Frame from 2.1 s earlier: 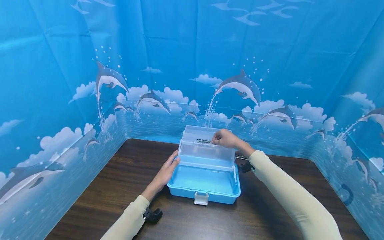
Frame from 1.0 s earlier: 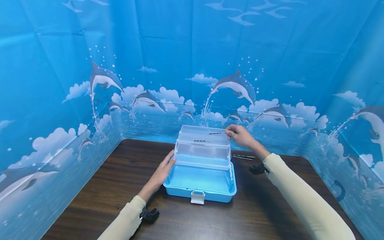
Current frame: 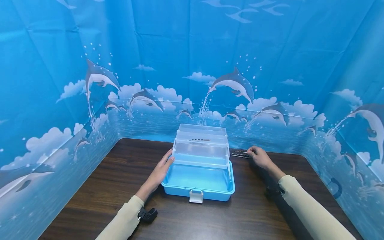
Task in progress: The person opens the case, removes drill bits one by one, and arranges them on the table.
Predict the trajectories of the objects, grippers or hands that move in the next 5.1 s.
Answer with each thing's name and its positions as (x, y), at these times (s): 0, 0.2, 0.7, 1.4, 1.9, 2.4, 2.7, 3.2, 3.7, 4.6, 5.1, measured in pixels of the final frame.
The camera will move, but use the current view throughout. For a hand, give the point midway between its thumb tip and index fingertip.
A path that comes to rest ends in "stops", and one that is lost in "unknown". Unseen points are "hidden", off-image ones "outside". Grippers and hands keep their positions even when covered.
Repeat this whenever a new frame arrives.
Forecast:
right hand: (244, 152) (244, 155) (244, 158) (244, 158) (241, 152) (228, 136) (215, 135) (203, 139) (203, 140) (204, 139) (205, 136)

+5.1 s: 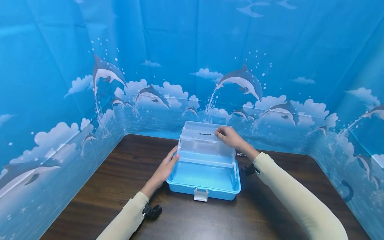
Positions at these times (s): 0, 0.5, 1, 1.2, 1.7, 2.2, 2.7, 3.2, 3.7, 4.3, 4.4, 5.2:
black and silver drill bit: (207, 134) (212, 131) (237, 131) (246, 137) (246, 154) (246, 154) (246, 154) (245, 154) (245, 154) (245, 154) (245, 154) hidden
right hand: (211, 135) (216, 131) (240, 132) (249, 138) (251, 154) (250, 157) (250, 159) (249, 156) (240, 141) (219, 135) (216, 135) (209, 139)

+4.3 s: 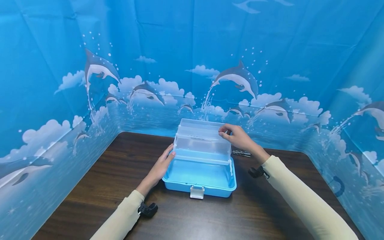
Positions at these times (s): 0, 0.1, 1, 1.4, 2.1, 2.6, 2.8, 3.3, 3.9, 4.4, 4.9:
long silver drill bit: (203, 139) (203, 139) (201, 138) (201, 137) (200, 135) (202, 132) (208, 128) (237, 126) (252, 146) (245, 155) (244, 156)
right hand: (215, 133) (212, 133) (205, 137) (205, 137) (205, 135) (208, 132) (215, 128) (242, 129) (256, 149) (250, 157) (249, 158)

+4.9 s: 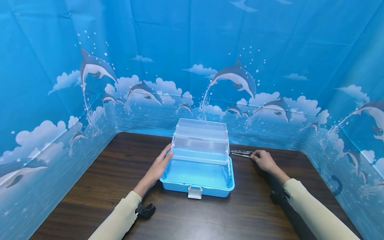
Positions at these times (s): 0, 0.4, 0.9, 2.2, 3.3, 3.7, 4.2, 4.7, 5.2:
right hand: (247, 157) (247, 157) (246, 157) (226, 134) (203, 136) stops

